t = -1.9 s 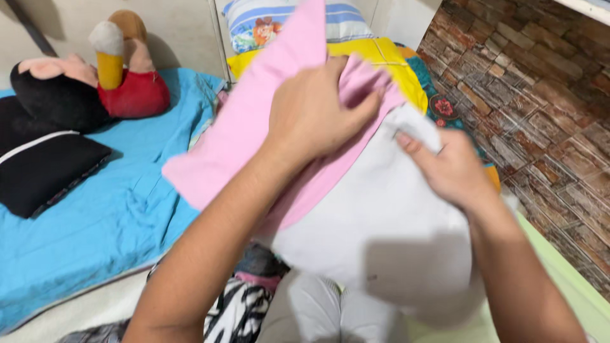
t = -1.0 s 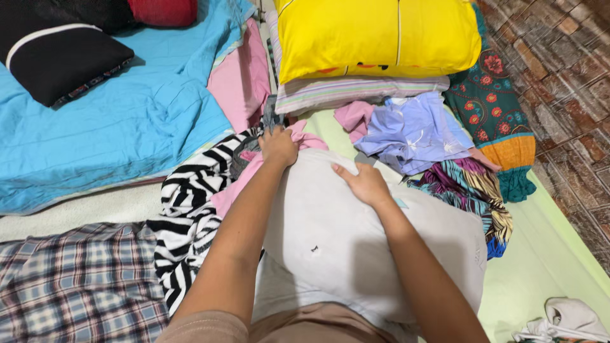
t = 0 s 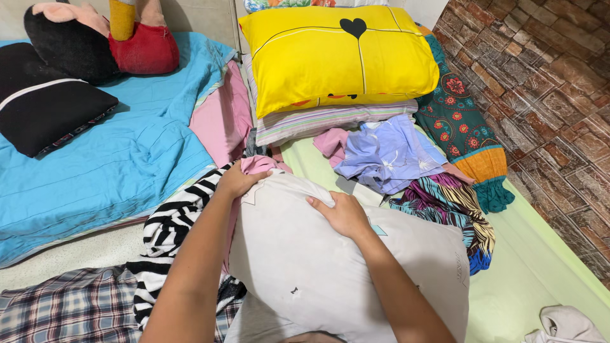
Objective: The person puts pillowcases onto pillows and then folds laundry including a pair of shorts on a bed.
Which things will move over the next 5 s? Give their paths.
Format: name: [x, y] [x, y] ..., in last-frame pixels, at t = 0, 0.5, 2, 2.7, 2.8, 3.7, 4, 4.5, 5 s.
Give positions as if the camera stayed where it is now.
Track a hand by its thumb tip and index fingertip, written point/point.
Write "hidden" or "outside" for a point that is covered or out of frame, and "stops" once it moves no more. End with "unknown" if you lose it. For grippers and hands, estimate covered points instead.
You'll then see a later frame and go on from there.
white pillow with star print: [348, 262] [340, 259] [353, 233] stops
pink pillowcase: [253, 171] [204, 192] outside outside outside outside stops
lavender floral cloth: [389, 155] [389, 155] [389, 155] [389, 155] [389, 155] [391, 161] [392, 157] [379, 171] [383, 171]
blue and white striped cloth: hidden hidden [437, 152] [437, 152] [437, 152] [437, 152] [437, 152] [371, 134] [402, 141]
left hand: [264, 172]/[243, 160] [185, 152]/[171, 148] outside outside outside [399, 198]/[402, 181] [381, 185]/[371, 161] [379, 191]/[365, 179] [402, 177]/[372, 177]
right hand: [308, 201]/[320, 204] [310, 204]/[333, 212] outside outside outside [403, 209]/[410, 193] [406, 191]/[410, 185] [411, 180]/[428, 168] [399, 199]/[395, 189]

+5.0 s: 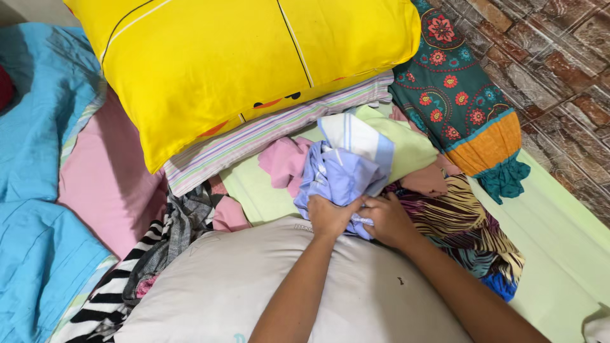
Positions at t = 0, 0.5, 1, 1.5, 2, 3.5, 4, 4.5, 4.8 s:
light blue patterned pillowcase: hidden [332, 135] [332, 135] [332, 135] [332, 135] [315, 258] [273, 232] [272, 337] [404, 327]
lavender floral cloth: [338, 181] [310, 199] [310, 198] [309, 198] [307, 210] hidden hidden hidden hidden
blue and white striped cloth: [355, 138] [303, 169] [305, 165] [304, 165] [339, 167] hidden outside stops
light green cloth: [402, 143] [402, 143] [375, 149] [390, 137] stops
left hand: [363, 199]/[325, 200] [300, 197]/[290, 201] [303, 198]/[286, 202] [305, 198]/[279, 198] [305, 202]/[260, 199] [122, 168]/[162, 154] outside/[12, 126] [318, 276]/[365, 250] outside
right hand: [365, 226]/[358, 213] [347, 224]/[353, 190] [374, 191]/[381, 166] [348, 182]/[346, 165] [380, 152]/[376, 149] [459, 198]/[451, 191] [458, 159]/[463, 85] [256, 307]/[228, 281] [360, 221]/[339, 201]

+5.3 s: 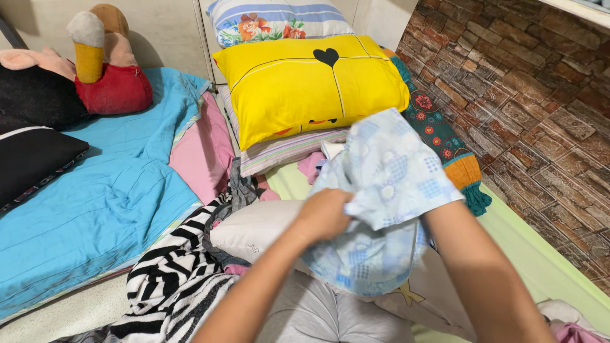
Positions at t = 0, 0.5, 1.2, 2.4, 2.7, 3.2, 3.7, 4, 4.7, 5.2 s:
light blue patterned pillowcase: [381, 200] [393, 239] [321, 153] [321, 144] [335, 148] [306, 139] [298, 130] [276, 130] [260, 110] [269, 148]
left hand: [356, 218]/[356, 207] [406, 227]/[406, 201] [213, 158]/[239, 163] [246, 105]/[249, 117] [298, 132]/[281, 114] [271, 133]/[276, 122] [233, 123]/[232, 129] [225, 103]/[210, 106] [167, 42]/[176, 63] [231, 161]/[222, 145]
right hand: [372, 169]/[363, 165] [357, 179]/[350, 174] [435, 102]/[422, 97] [405, 114]/[402, 108] [388, 107]/[356, 119] [363, 136]/[355, 136] [359, 127]/[349, 128] [361, 161]/[347, 153] [350, 113]/[346, 92] [333, 119]/[332, 114]

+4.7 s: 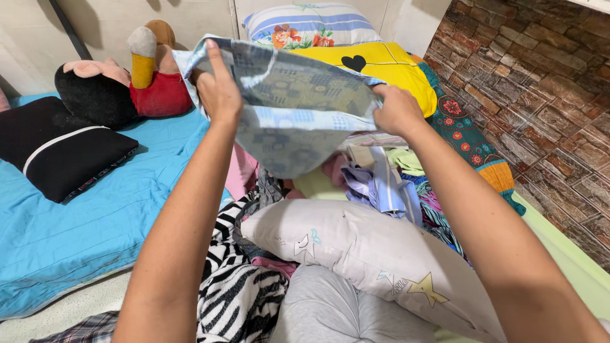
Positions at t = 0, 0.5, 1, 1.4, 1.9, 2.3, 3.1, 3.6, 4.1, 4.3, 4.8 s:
white pillow with star print: [370, 252] [370, 252] [370, 252] [370, 252] [370, 252] [370, 252] [370, 252] [370, 252] [352, 246] [360, 246] [363, 263]
light blue patterned pillowcase: [291, 110] [298, 146] [299, 177] [246, 115] [243, 173] [170, 22] [235, 143] [237, 171] [233, 174] [237, 164] [244, 177]
left hand: [212, 47]/[217, 67] [263, 158]/[254, 143] [249, 149]/[246, 146] [131, 64]/[125, 61] [166, 171]/[162, 173] [118, 95]/[109, 68] [152, 153]/[147, 141] [179, 180]/[188, 177] [226, 176]/[228, 194] [270, 194]/[264, 208] [276, 227]/[272, 224]
right hand: [377, 112]/[374, 91] [360, 117]/[359, 114] [335, 157]/[307, 149] [327, 93]/[324, 92] [318, 164]/[301, 152] [278, 89]/[272, 69] [303, 134]/[300, 125] [313, 190]/[302, 190] [299, 249]/[310, 221] [307, 229]/[315, 212] [346, 223]/[359, 229]

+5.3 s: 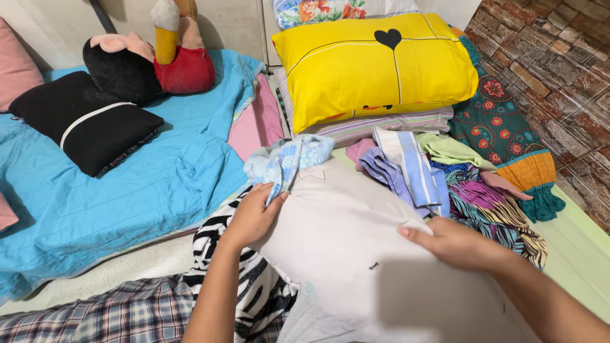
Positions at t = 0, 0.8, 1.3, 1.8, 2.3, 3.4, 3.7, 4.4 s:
white pillow with star print: [381, 262] [379, 281] [377, 277] [381, 297] [400, 276] [420, 257] [390, 278] [385, 271]
light blue patterned pillowcase: [286, 162] [287, 186] [283, 144] [301, 176] [249, 217] [282, 216] [287, 181] [281, 177]
left hand: [283, 198]/[276, 203] [266, 166]/[262, 181] [268, 119]/[260, 110] [279, 212]/[292, 200] [210, 236]/[221, 234] [275, 167]/[284, 174] [259, 219]/[264, 225] [245, 221]/[247, 237]
right hand: [406, 233]/[424, 252] [314, 206]/[323, 205] [314, 212]/[307, 206] [327, 192]/[323, 175] [382, 172]/[379, 151] [387, 257]/[411, 257] [354, 307]/[357, 301] [308, 193]/[322, 196]

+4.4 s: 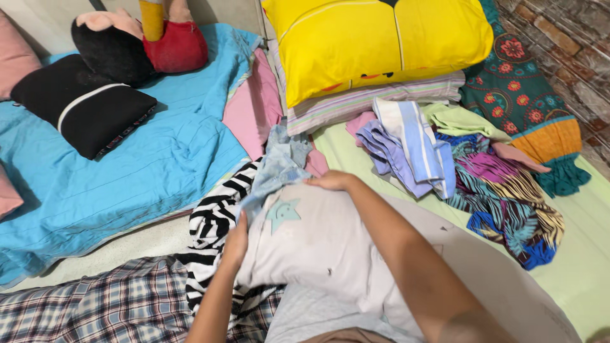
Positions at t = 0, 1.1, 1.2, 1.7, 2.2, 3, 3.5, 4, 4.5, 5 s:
white pillow with star print: [386, 262] [394, 282] [394, 282] [396, 276] [393, 281] [395, 284] [416, 292] [392, 284] [394, 284] [401, 280]
light blue patterned pillowcase: [278, 167] [314, 172] [309, 183] [295, 208] [289, 210] [293, 204] [314, 220] [288, 206] [302, 212] [308, 231]
left hand: [242, 212]/[246, 227] [315, 220]/[320, 208] [283, 245]/[281, 222] [271, 294]/[280, 267] [266, 291]/[256, 284] [325, 235]/[302, 214] [398, 225]/[396, 223] [359, 200]/[344, 186] [376, 223]/[383, 215] [364, 291]/[363, 277]
right hand: [306, 183]/[322, 185] [339, 196]/[335, 174] [346, 192]/[342, 175] [353, 176]/[349, 165] [343, 186]/[343, 178] [341, 194]/[341, 194] [353, 203]/[352, 195] [373, 201]/[374, 204] [383, 212]/[377, 207] [379, 206]/[383, 211]

